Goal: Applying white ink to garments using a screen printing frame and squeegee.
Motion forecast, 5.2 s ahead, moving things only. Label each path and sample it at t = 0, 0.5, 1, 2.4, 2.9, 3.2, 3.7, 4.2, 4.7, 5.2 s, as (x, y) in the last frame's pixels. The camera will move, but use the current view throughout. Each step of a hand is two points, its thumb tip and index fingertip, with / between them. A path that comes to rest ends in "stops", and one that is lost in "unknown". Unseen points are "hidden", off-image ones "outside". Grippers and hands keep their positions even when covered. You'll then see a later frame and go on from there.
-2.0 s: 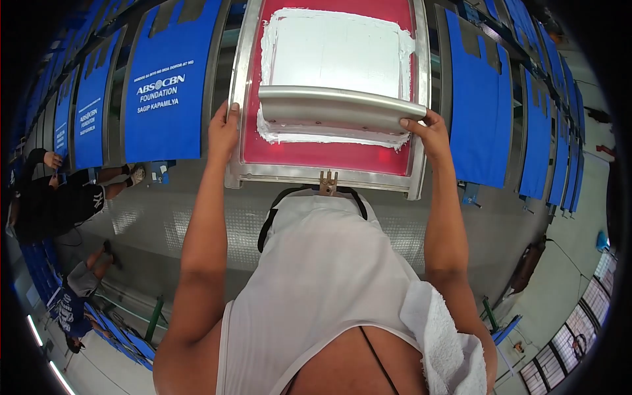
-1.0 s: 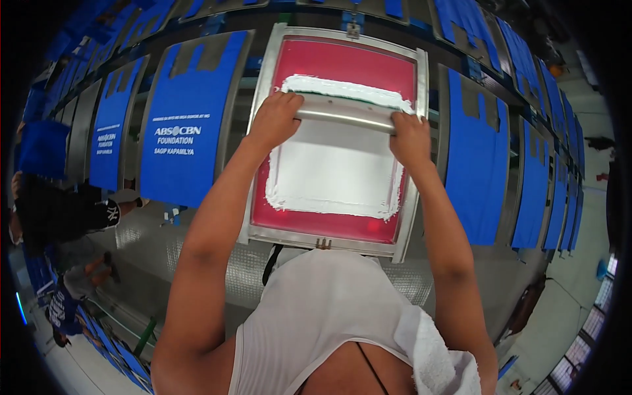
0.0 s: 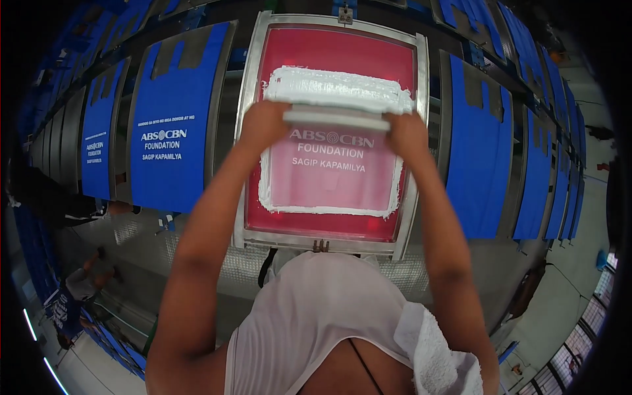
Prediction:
aluminum screen printing frame with red mesh: (334, 130) (334, 130) (334, 130) (330, 136) (334, 130) (328, 127) (326, 130) (454, 203) (423, 161) (291, 120)
metal-handled squeegee: (336, 117) (331, 207) (332, 193) (329, 63) (329, 229) (331, 203) (332, 168) (443, 278) (422, 240) (289, 208)
left hand: (285, 130)/(288, 116) (280, 208)/(286, 194) (276, 189)/(278, 175) (330, 257)/(327, 270) (329, 252)/(321, 266) (325, 244)/(316, 258) (232, 183)/(227, 173) (315, 218)/(315, 185) (273, 224)/(263, 193) (141, 214)/(143, 191)
right hand: (392, 136)/(386, 125) (388, 217)/(379, 201) (394, 201)/(385, 182) (376, 74)/(361, 61) (360, 244)/(349, 226) (395, 219)/(393, 202) (391, 184)/(393, 173) (474, 333)/(485, 321) (477, 293)/(488, 276) (410, 243)/(415, 218)

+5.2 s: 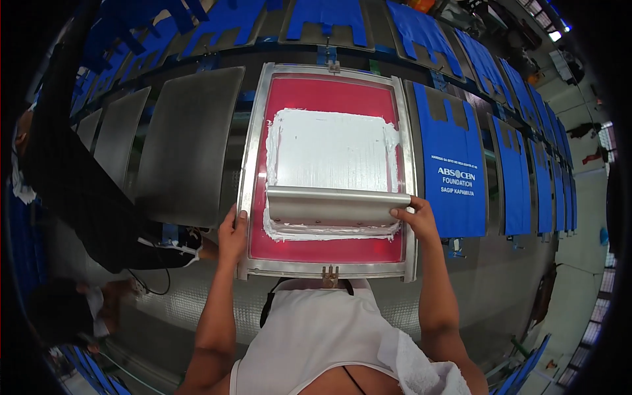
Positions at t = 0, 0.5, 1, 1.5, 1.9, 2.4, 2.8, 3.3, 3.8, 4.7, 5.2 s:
metal-handled squeegee: (336, 205) (323, 193) (327, 195) (327, 203) (329, 218) (323, 138) (325, 229) (323, 220) (321, 205) (322, 244) (321, 119)
left hand: (246, 213)/(242, 203) (230, 201)/(228, 195) (239, 202)/(235, 196) (239, 209)/(235, 203) (250, 210)/(237, 191) (277, 149)/(281, 134) (273, 238)/(277, 221) (275, 230)/(280, 214) (273, 206)/(274, 193) (272, 249)/(278, 232) (284, 120)/(278, 113)
right hand: (396, 212)/(397, 202) (378, 201)/(380, 193) (383, 199)/(383, 190) (381, 208)/(383, 198) (386, 223)/(386, 212) (376, 151)/(368, 142) (385, 234)/(375, 221) (378, 228)/(368, 214) (382, 205)/(371, 193) (379, 248)/(368, 233) (370, 121)/(359, 111)

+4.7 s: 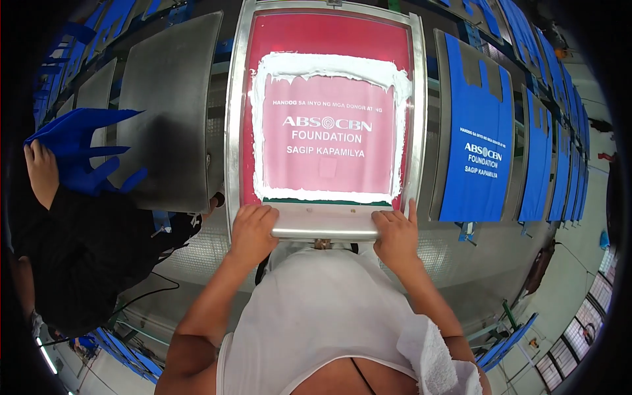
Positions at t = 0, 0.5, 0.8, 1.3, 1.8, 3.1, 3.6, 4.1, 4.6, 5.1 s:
aluminum screen printing frame with red mesh: (328, 120) (328, 120) (328, 120) (329, 124) (326, 114) (460, 141) (529, 217) (534, 205) (532, 193) (519, 187)
metal-handled squeegee: (324, 221) (329, 65) (326, 37) (314, 42) (330, 190) (463, 201) (516, 252) (525, 234) (529, 220) (515, 212)
left hand: (268, 224)/(274, 207) (280, 67)/(272, 57) (285, 151)/(275, 148) (331, 248)/(331, 257) (332, 245)/(330, 258) (376, 188)/(361, 165) (507, 229)/(500, 208) (515, 215)/(509, 197) (523, 214)/(515, 199) (493, 211)/(482, 201)
right hand: (387, 228)/(377, 210) (393, 74)/(379, 57) (398, 51)/(387, 37) (360, 50)/(345, 36) (367, 199)/(351, 183) (507, 234)/(513, 219) (531, 282)/(535, 274) (539, 258)/(541, 251) (546, 238)/(546, 230) (533, 219)/(532, 212)

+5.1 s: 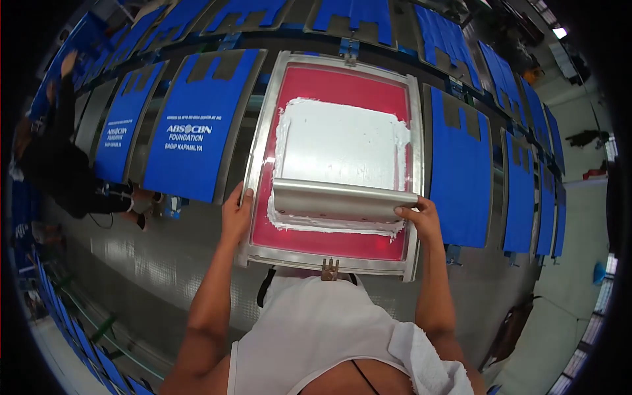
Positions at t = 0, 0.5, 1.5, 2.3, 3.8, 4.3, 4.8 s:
metal-handled squeegee: (344, 200) (342, 184) (339, 202) (333, 227) (338, 175) (345, 128) (341, 98)
left hand: (251, 190)/(246, 182) (253, 174)/(248, 167) (290, 192)/(294, 184) (290, 233)/(293, 221) (293, 172)/(296, 160) (311, 129)/(309, 121) (315, 239)/(306, 242)
right hand: (399, 211)/(400, 202) (396, 196)/(399, 186) (388, 219)/(381, 206) (376, 242)/(373, 231) (381, 186)/(374, 176) (385, 143)/(377, 133) (387, 110)/(379, 99)

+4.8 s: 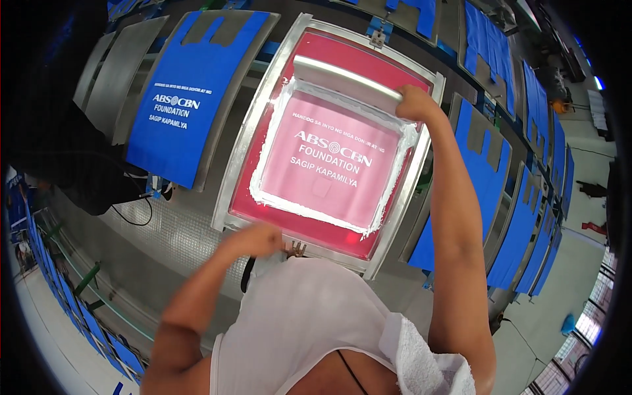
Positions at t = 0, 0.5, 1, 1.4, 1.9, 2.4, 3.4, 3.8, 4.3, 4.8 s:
metal-handled squeegee: (352, 82) (346, 91) (309, 227) (305, 208) (309, 207) (307, 214) (311, 218) (303, 234) (342, 122) (329, 151)
left hand: (290, 237)/(281, 236) (300, 266)/(295, 273) (298, 254)/(291, 264) (295, 250)/(293, 258) (298, 258)/(293, 265) (289, 262)/(282, 258) (252, 211)/(263, 194) (253, 226)/(263, 210) (296, 119)/(294, 104) (277, 147)/(287, 131)
right hand: (402, 109)/(396, 92) (385, 113)/(375, 93) (339, 246)/(335, 228) (362, 230)/(361, 220) (364, 233)/(364, 219) (361, 240)/(358, 223) (369, 243)/(365, 224) (354, 255)/(352, 238) (397, 158)/(390, 142) (383, 184)/(378, 166)

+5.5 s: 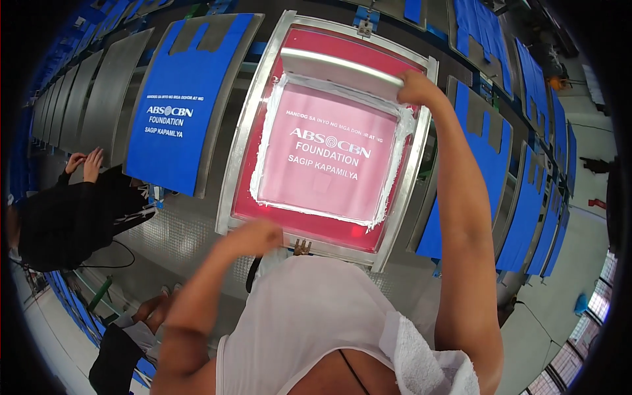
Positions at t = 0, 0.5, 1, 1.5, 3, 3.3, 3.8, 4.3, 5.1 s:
aluminum screen printing frame with red mesh: (332, 140) (328, 140) (329, 137) (328, 136) (452, 189) (446, 188) (453, 195) (460, 191) (460, 191)
metal-handled squeegee: (346, 72) (333, 66) (308, 235) (317, 193) (452, 221) (443, 216) (448, 219) (450, 252) (448, 257)
left hand: (285, 232)/(280, 231) (304, 264)/(299, 274) (306, 256)/(299, 269) (285, 240)/(278, 239) (390, 206)/(381, 193) (380, 200)/(371, 190) (388, 202)/(377, 189) (418, 250)/(426, 241) (414, 258)/(422, 246)
right hand: (404, 95)/(397, 77) (376, 82)/(365, 66) (342, 253)/(331, 236) (376, 215)/(382, 200) (488, 239)/(490, 229) (482, 234)/(484, 223) (483, 238)/(485, 229) (474, 261)/(475, 250) (474, 265)/(474, 253)

